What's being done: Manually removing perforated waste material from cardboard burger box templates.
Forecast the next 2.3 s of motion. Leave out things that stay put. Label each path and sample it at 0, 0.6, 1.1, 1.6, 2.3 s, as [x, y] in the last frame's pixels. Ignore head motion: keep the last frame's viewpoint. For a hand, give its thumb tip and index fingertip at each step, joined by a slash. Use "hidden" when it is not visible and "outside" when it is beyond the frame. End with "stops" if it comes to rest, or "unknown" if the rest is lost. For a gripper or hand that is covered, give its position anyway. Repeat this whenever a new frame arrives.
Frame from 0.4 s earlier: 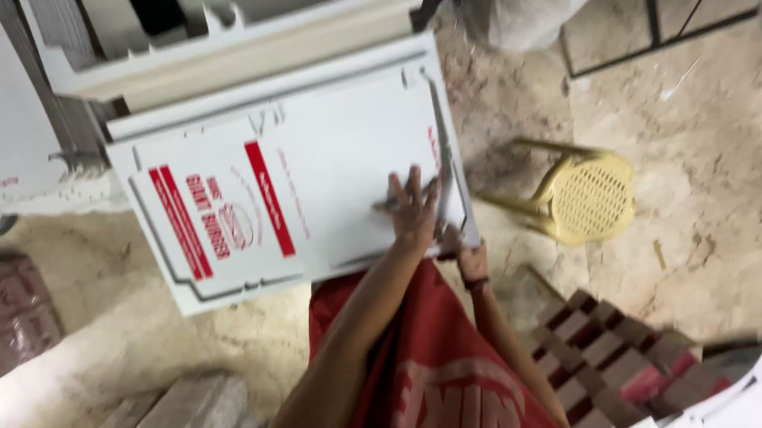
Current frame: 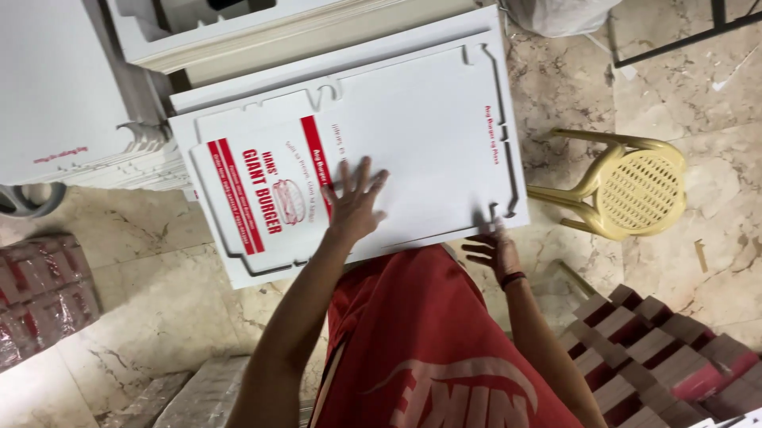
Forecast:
white perforated burger box template sheets: [351, 160] [355, 161] [351, 157] [352, 161] [337, 181]
left hand: [385, 217]/[388, 174] [361, 236]/[363, 182] [353, 231]/[363, 181] [357, 229]/[362, 177] [229, 242]/[193, 235]
right hand: [493, 220]/[471, 236] [378, 239]/[379, 248] [363, 238]/[362, 263] [363, 258]/[366, 258] [472, 250]/[463, 274]

